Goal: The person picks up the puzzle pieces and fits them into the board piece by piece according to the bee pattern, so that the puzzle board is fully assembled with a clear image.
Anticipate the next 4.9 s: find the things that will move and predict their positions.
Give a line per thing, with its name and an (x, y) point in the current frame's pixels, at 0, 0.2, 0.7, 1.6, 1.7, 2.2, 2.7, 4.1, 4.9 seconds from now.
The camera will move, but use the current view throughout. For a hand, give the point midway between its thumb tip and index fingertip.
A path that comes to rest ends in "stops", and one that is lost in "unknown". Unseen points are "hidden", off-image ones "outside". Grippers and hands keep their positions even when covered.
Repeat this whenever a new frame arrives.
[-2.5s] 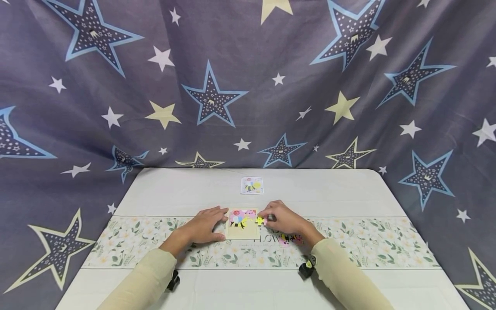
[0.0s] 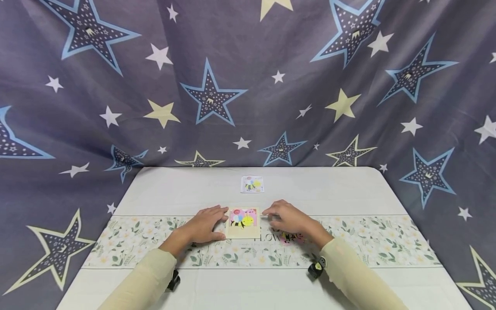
pink corner puzzle piece with bee tail: (285, 239) (285, 239) (285, 239) (284, 239) (284, 239) (277, 236) (263, 234) (233, 230) (233, 231)
right hand: (261, 217) (266, 219) (275, 228) (276, 237) (276, 237) (270, 234) (256, 232) (227, 228) (228, 229)

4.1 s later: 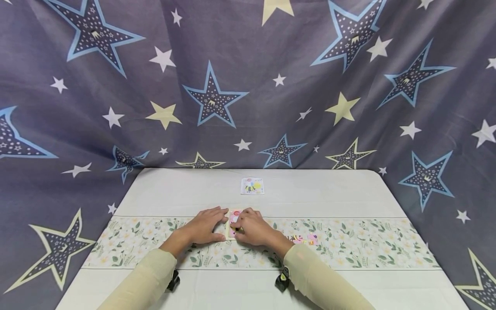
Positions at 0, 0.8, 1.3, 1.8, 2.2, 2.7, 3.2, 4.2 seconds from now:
pink edge puzzle piece with bee stripes: (298, 239) (298, 239) (298, 239) (298, 239) (298, 239) (299, 239) (298, 240) (278, 234)
right hand: (228, 229) (229, 230) (246, 224) (273, 222) (288, 231) (292, 238) (290, 239) (271, 232)

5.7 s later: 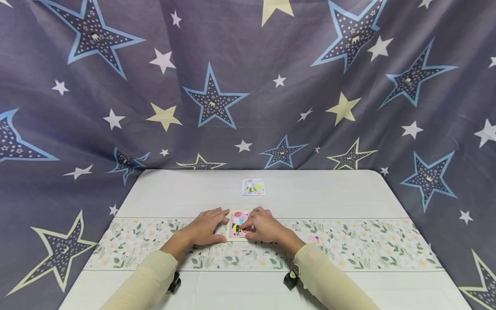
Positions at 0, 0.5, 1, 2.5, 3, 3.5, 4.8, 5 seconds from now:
pink corner puzzle piece with flower: (314, 239) (314, 239) (314, 239) (314, 239) (314, 239) (314, 240) (300, 234) (293, 230)
right hand: (237, 231) (237, 232) (237, 232) (293, 225) (304, 232) (307, 236) (292, 231) (286, 229)

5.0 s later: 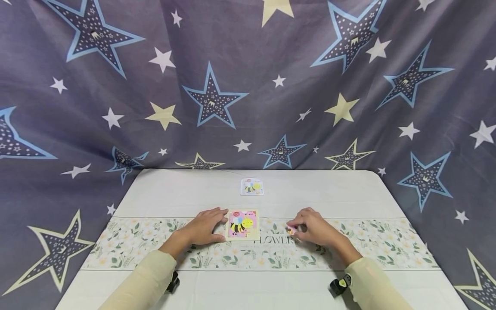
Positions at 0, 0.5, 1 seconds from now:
pink corner puzzle piece with flower: (292, 230) (272, 232) (254, 232)
right hand: (284, 228) (266, 230) (249, 231)

